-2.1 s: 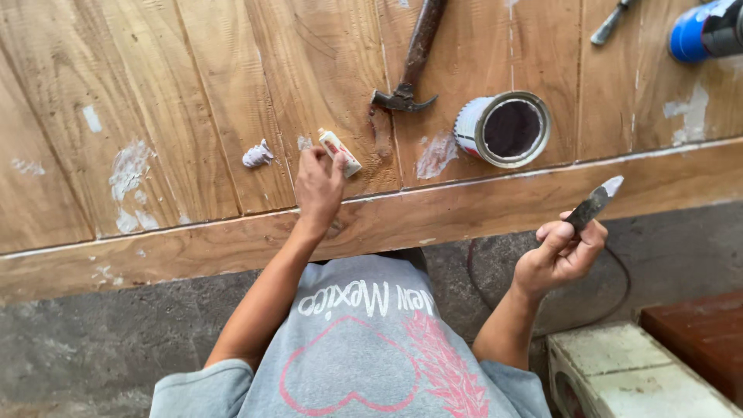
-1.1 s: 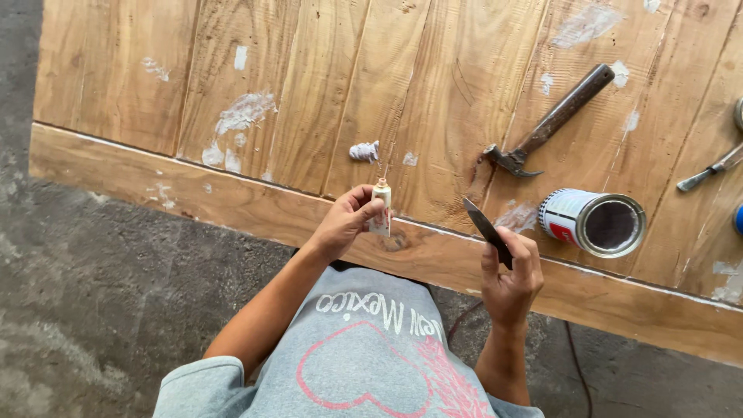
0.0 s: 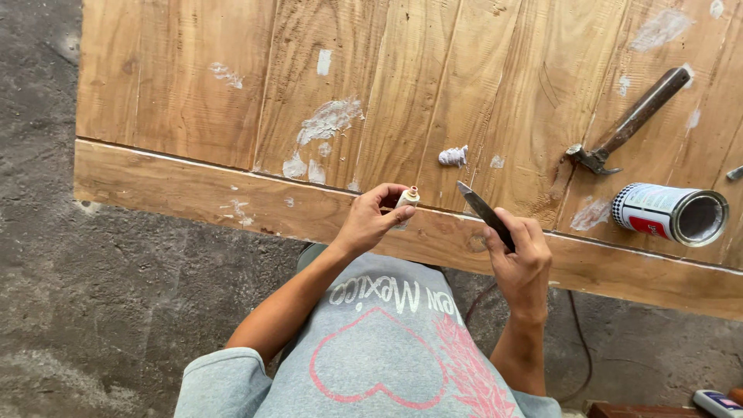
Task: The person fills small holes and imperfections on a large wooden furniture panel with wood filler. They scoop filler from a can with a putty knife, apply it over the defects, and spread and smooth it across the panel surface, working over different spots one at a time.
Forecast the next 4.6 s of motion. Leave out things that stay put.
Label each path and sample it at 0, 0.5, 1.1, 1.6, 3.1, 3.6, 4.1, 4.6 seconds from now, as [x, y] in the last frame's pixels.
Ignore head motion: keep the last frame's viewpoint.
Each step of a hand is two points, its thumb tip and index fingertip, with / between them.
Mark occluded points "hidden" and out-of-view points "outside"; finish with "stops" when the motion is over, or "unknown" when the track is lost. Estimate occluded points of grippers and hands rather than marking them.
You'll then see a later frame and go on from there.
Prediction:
small white hardener tube: [406, 203] [417, 201] [413, 206] [413, 209] [384, 197] [384, 200] [377, 196] [343, 183]
narrow metal putty knife: [485, 214] [490, 218] [466, 228] [460, 230] [482, 194] [472, 181] [473, 183] [479, 178]
left hand: [411, 208]/[410, 193] [418, 207]/[418, 194] [412, 209]/[412, 200] [411, 210]/[413, 202] [384, 200]/[384, 193] [386, 207]/[384, 196] [382, 204]/[376, 191] [354, 183]/[349, 173]
right hand: [485, 228]/[501, 209] [497, 235]/[509, 214] [479, 246]/[487, 226] [472, 248]/[479, 228] [489, 211]/[496, 196] [484, 197]/[479, 184] [479, 196]/[480, 192] [485, 194]/[484, 185]

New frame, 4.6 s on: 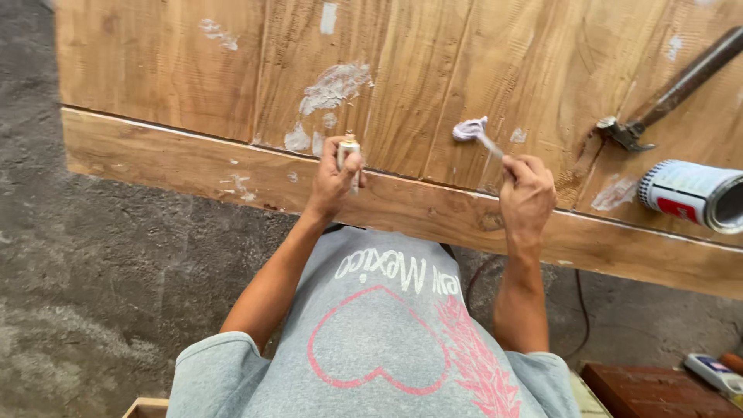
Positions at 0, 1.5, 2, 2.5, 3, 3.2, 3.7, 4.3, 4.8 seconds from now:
small white hardener tube: [348, 156] [329, 163] [316, 163] [328, 164] [314, 165] [315, 173] [329, 176] stops
narrow metal putty knife: [496, 151] [480, 152] [473, 153] [477, 162] [478, 161] [480, 156] [477, 154] [491, 151] [497, 144]
left hand: [360, 155]/[355, 144] [351, 165]/[348, 159] [339, 159]/[330, 169] [347, 160]/[339, 171] [332, 156]/[326, 168] [334, 162]/[326, 173] [347, 166]/[337, 172] stops
right hand: [502, 168]/[501, 159] [490, 170]/[488, 158] [488, 169]/[484, 162] [487, 175]/[484, 165] [488, 177]/[486, 164] [495, 177]/[488, 163] [487, 171]/[484, 159] [496, 167]/[493, 159] [507, 162]/[504, 154]

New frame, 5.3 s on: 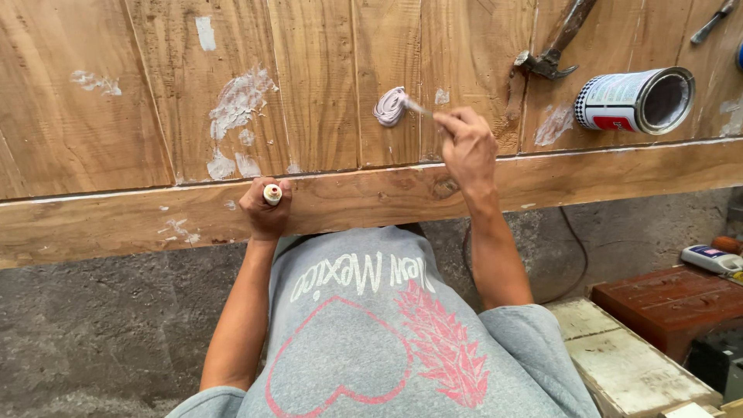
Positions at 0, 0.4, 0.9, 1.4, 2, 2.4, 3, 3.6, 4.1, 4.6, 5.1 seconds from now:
narrow metal putty knife: [426, 113] [411, 131] [430, 116] [422, 120] [411, 125] [411, 124] [423, 113] [413, 124] [415, 118] [432, 111] [423, 118]
right hand: [437, 126]/[432, 118] [432, 142]/[424, 133] [444, 128]/[442, 116] [435, 138]/[432, 121] [431, 137]/[422, 127] [428, 134]/[419, 123] [439, 134]/[429, 123] [433, 138]/[425, 126] [438, 132]/[432, 120] [445, 125]/[442, 112] [436, 126]/[431, 110]

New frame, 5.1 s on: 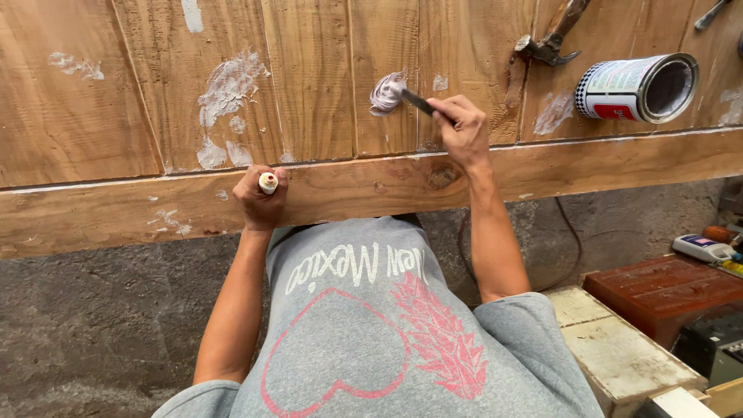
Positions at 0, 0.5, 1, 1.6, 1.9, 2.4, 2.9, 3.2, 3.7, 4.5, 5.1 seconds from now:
small white hardener tube: [268, 182] [267, 183] [266, 183] [266, 184] [265, 184] [263, 185] [261, 185] [258, 184] [253, 184] [276, 229] [272, 228]
narrow metal putty knife: [420, 104] [413, 120] [423, 105] [409, 113] [415, 116] [404, 126] [385, 176] [376, 181] [368, 155] [423, 120] [413, 120]
left hand: [284, 167]/[274, 176] [283, 167]/[273, 177] [281, 167]/[271, 177] [281, 168]/[271, 176] [280, 166]/[271, 176] [279, 168]/[270, 176] [277, 166]/[268, 176] [276, 167]/[266, 176] [267, 166]/[260, 177] [284, 208]/[285, 221] [280, 207]/[281, 218]
right hand: [434, 113]/[428, 96] [430, 133]/[422, 124] [434, 123]/[432, 106] [424, 136]/[416, 122] [431, 136]/[429, 111] [415, 152]/[413, 131] [398, 203]/[396, 184] [392, 203]/[391, 188] [388, 181]/[385, 163] [443, 137]/[434, 122] [434, 138]/[425, 123]

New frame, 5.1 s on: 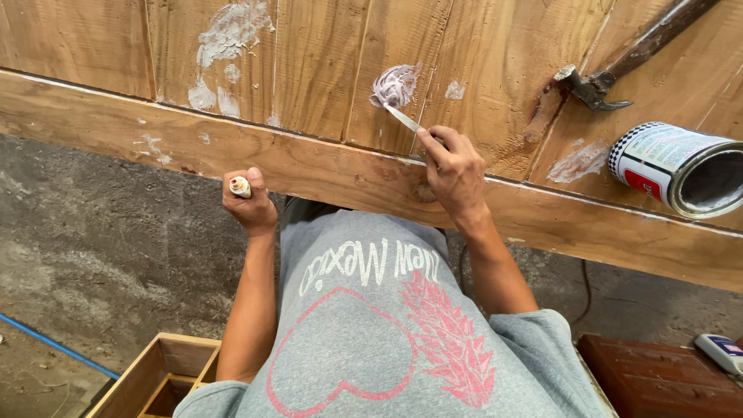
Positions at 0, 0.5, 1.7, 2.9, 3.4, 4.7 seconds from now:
small white hardener tube: [240, 187] [193, 155] outside outside outside outside
narrow metal putty knife: [409, 123] [378, 131] outside outside outside outside
left hand: [253, 168]/[254, 180] [209, 141]/[209, 150] outside outside outside outside
right hand: [426, 148]/[419, 131] [398, 147]/[393, 128] outside outside outside outside

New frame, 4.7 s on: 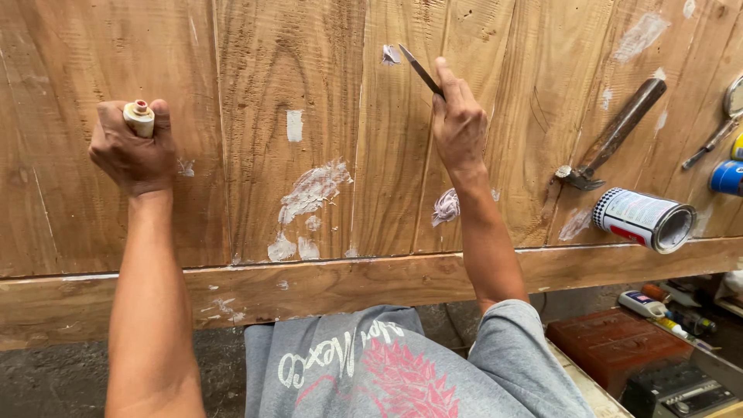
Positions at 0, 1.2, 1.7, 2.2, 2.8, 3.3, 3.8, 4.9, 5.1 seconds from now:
narrow metal putty knife: [424, 74] [402, 77] [384, 68] [373, 72] [378, 79] [380, 86] [372, 91] [380, 42] [377, 57]
right hand: [439, 91]/[439, 62] [425, 85]/[414, 71] [397, 89]/[392, 67] [383, 106]/[376, 83] [395, 114]/[391, 90] [394, 114]/[391, 87] [392, 115]/[384, 92] [402, 66]/[393, 51] [402, 78]/[389, 62]

